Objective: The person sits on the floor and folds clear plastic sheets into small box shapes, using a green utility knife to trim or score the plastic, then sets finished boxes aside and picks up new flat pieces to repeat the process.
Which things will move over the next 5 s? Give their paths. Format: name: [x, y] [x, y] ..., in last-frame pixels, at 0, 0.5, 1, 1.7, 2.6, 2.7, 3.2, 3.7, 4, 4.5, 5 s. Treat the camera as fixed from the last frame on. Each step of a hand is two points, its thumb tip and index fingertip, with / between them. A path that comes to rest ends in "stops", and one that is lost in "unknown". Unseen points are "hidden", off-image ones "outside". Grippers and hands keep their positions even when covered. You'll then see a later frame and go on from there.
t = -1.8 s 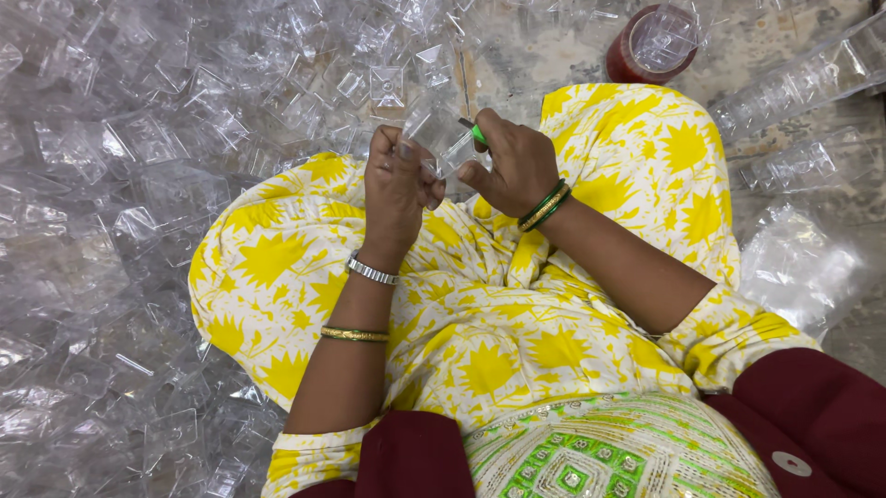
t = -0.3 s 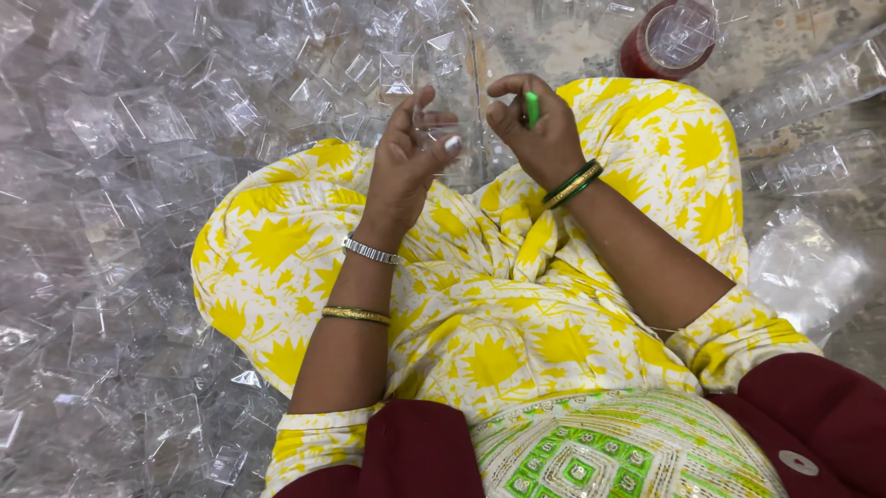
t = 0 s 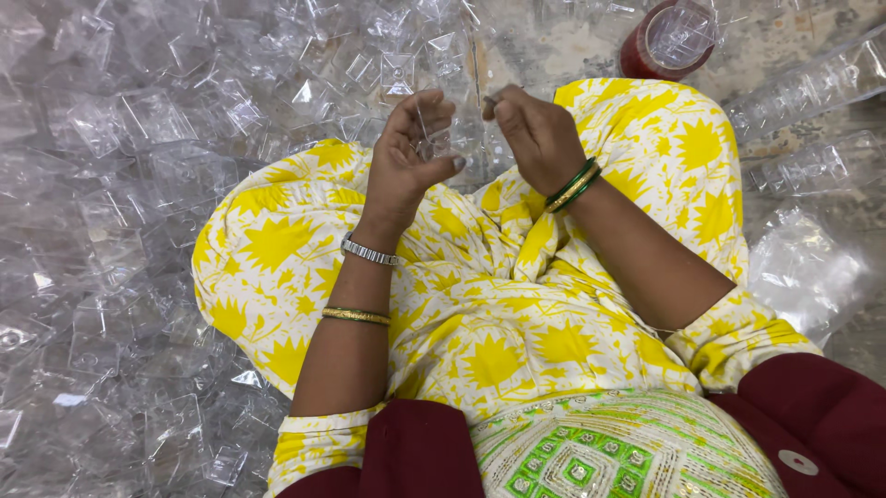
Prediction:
green utility knife: [518, 118] [518, 121] [505, 135] [517, 143] [524, 138] [527, 133] [533, 129] [509, 128] [496, 149] [504, 139] [527, 124]
clear plastic box: [451, 125] [459, 137] [448, 129] [463, 132] [479, 132] [487, 135] [468, 131] [459, 135] [455, 150] [466, 140] [468, 142]
left hand: [459, 165]/[438, 97] [466, 172]/[446, 102] [452, 130]/[423, 90] [479, 155]/[447, 94] [490, 177]/[466, 96] [487, 175]/[466, 95] [457, 155]/[451, 120] [436, 136]/[433, 115] [435, 137]/[431, 132] [445, 135]/[442, 128] [438, 131]/[442, 124]
right hand: [494, 110]/[496, 111] [495, 114]/[500, 126] [473, 155]/[474, 109] [488, 142]/[472, 123] [491, 128]/[490, 112] [491, 129]/[489, 112] [506, 88]/[496, 109] [486, 134]/[477, 113] [485, 139]/[466, 120] [499, 129]/[476, 105] [495, 123]/[493, 116]

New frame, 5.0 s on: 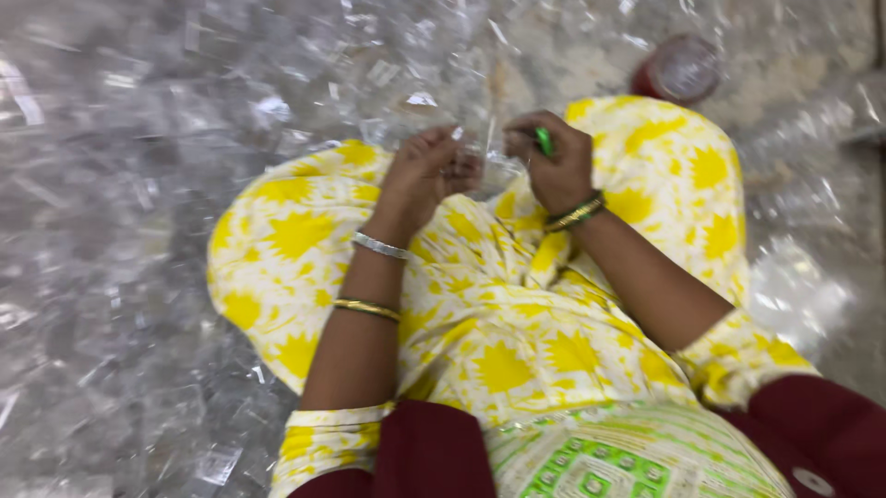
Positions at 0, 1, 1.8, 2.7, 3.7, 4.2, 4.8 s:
green utility knife: [544, 141] [552, 142] [558, 142] [525, 163] [535, 163] [541, 170] [561, 160]
clear plastic box: [485, 155] [514, 161] [516, 158] [474, 149] [485, 141] [498, 138] [499, 127]
left hand: [456, 141]/[460, 135] [468, 156]/[467, 169] [472, 152]/[470, 161] [448, 136]/[447, 131] [456, 137]/[452, 128] [462, 135]/[460, 123] [457, 161]/[461, 147]
right hand: [513, 138]/[512, 132] [512, 138]/[515, 134] [517, 137]/[519, 132] [488, 161]/[490, 162] [502, 165]/[500, 163] [512, 149]/[511, 159] [532, 130]/[532, 147]

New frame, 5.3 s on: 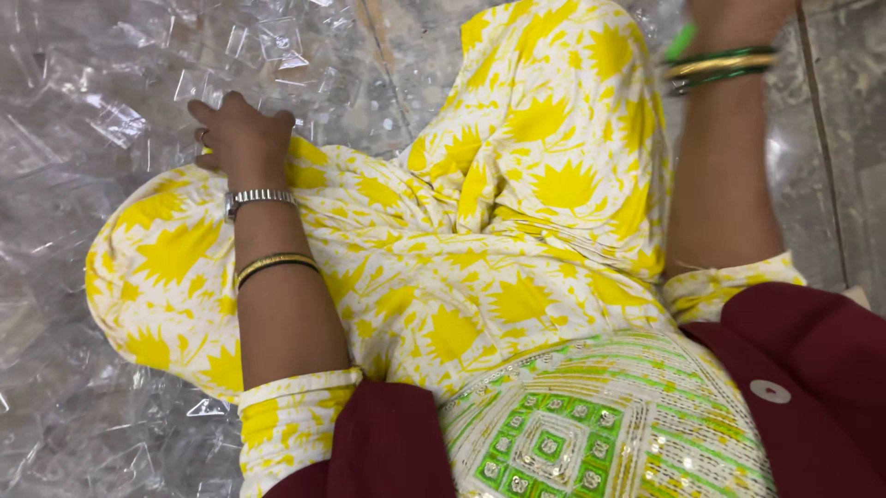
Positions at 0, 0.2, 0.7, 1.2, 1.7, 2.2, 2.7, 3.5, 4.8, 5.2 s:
green utility knife: [684, 36] hidden hidden hidden hidden [493, 3] [446, 92] [432, 86] [442, 73] [437, 73]
clear plastic box: hidden hidden hidden hidden [298, 85] [304, 85] [383, 102] [378, 107] [378, 76] [382, 82]
left hand: [284, 122]/[237, 101] [282, 121]/[240, 113] [301, 132]/[267, 126] [314, 134]/[302, 129] [313, 97]/[290, 105] [339, 114]/[268, 59] [373, 134]/[349, 63] [356, 109]/[357, 115] [348, 90]/[357, 97] [336, 81]/[347, 79]
right hand: outside/[676, 13] [761, 9]/[755, 41] [827, 28]/[828, 48] unknown

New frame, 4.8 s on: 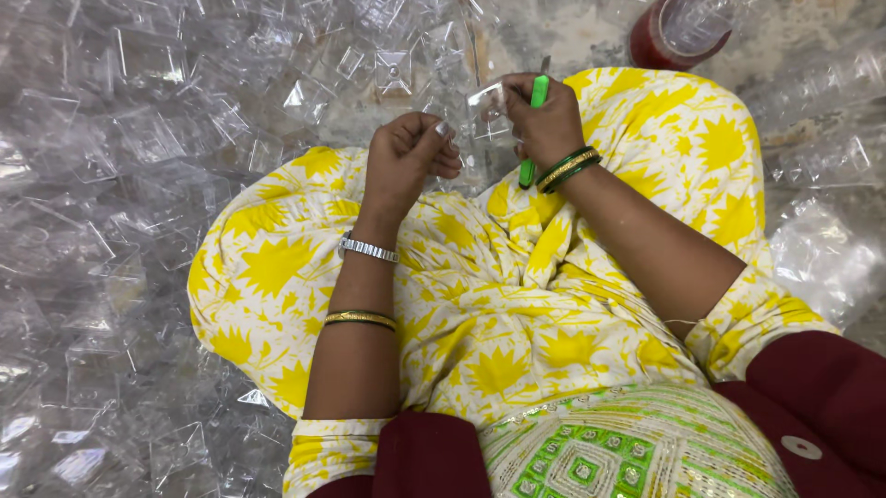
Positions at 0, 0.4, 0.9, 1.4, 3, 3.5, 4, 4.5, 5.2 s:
green utility knife: [533, 125] [530, 126] [521, 133] [524, 132] hidden [487, 118] [517, 113] [519, 132] [522, 126]
clear plastic box: [471, 118] [475, 126] [495, 131] [489, 133] hidden hidden hidden hidden hidden
clear plastic box: hidden hidden hidden hidden [435, 145] [438, 132] [466, 130] [481, 147] [495, 129]
left hand: [441, 127]/[447, 134] [432, 119]/[442, 117] [450, 136]/[450, 146] [449, 138]/[440, 153] [432, 122]/[431, 134] [405, 105]/[433, 116] [443, 126]/[436, 120] [454, 134]/[460, 133] [460, 136]/[457, 130]
right hand: [500, 92]/[494, 89] [495, 91]/[487, 96] [489, 97]/[475, 113] [490, 101]/[484, 114] outside [469, 134]/[473, 98] [486, 118]/[484, 114] [482, 123]/[482, 129] [483, 120]/[486, 124]

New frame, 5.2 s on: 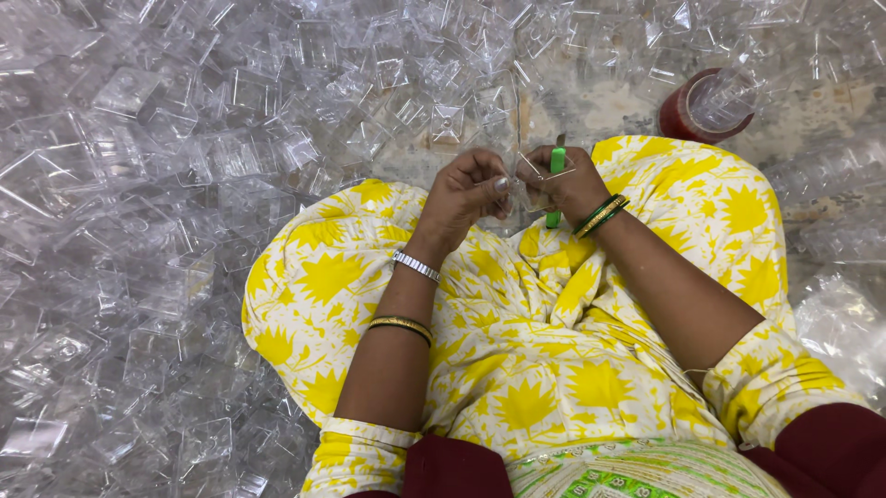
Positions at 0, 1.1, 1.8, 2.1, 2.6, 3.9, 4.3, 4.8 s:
green utility knife: [556, 180] [564, 151] [547, 156] [543, 158] [541, 160] [538, 157] [548, 161] [575, 166]
clear plastic box: [532, 180] [500, 176] [500, 176] [498, 179] [502, 185] stops
left hand: [500, 183]/[498, 177] [478, 155]/[504, 172] [485, 159]/[506, 177] [489, 162]/[509, 180] [488, 168]/[512, 183] [484, 159]/[510, 178] [482, 154]/[508, 174] [492, 158]/[508, 181]
right hand: [521, 170]/[523, 175] [542, 158]/[555, 125] [548, 163]/[536, 140] [537, 162]/[536, 143] [534, 165]/[533, 146] stops

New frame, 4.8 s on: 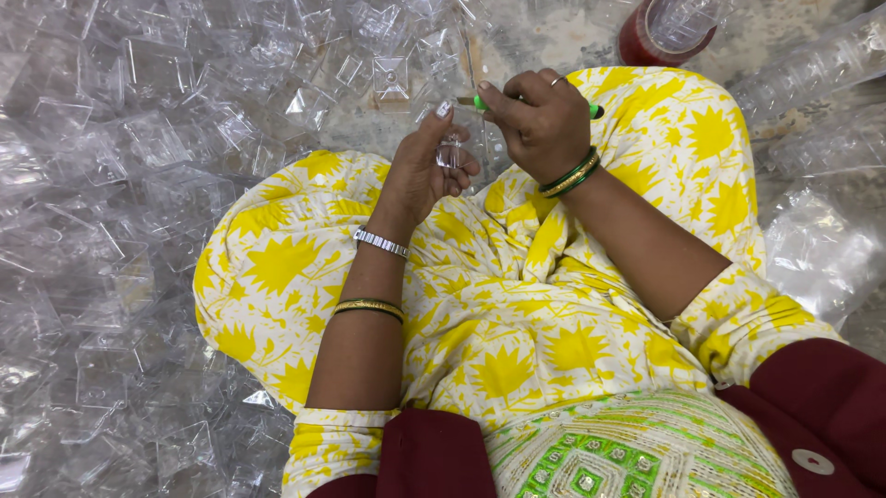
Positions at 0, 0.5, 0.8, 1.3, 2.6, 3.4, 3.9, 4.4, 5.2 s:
green utility knife: [529, 107] [530, 105] [529, 107] [528, 74] [497, 140] [518, 94] [496, 125] [487, 142] [491, 150]
clear plastic box: [455, 140] [453, 140] [454, 142] [457, 145] [450, 128] [440, 124] [441, 141] [434, 138] [434, 128]
left hand: [441, 109]/[464, 133] [442, 108]/[463, 136] [442, 109]/[462, 138] [451, 114]/[467, 144] [422, 107]/[449, 116] [395, 112]/[417, 126] [394, 119]/[414, 126] [390, 131]/[406, 134] [387, 115]/[399, 122]
right hand: [488, 112]/[479, 93] [490, 117]/[481, 96] [489, 120]/[481, 99] [526, 71]/[516, 58] [474, 141]/[471, 107] [495, 100]/[508, 74] [491, 107]/[498, 133] [477, 130]/[487, 157] [483, 124]/[485, 157]

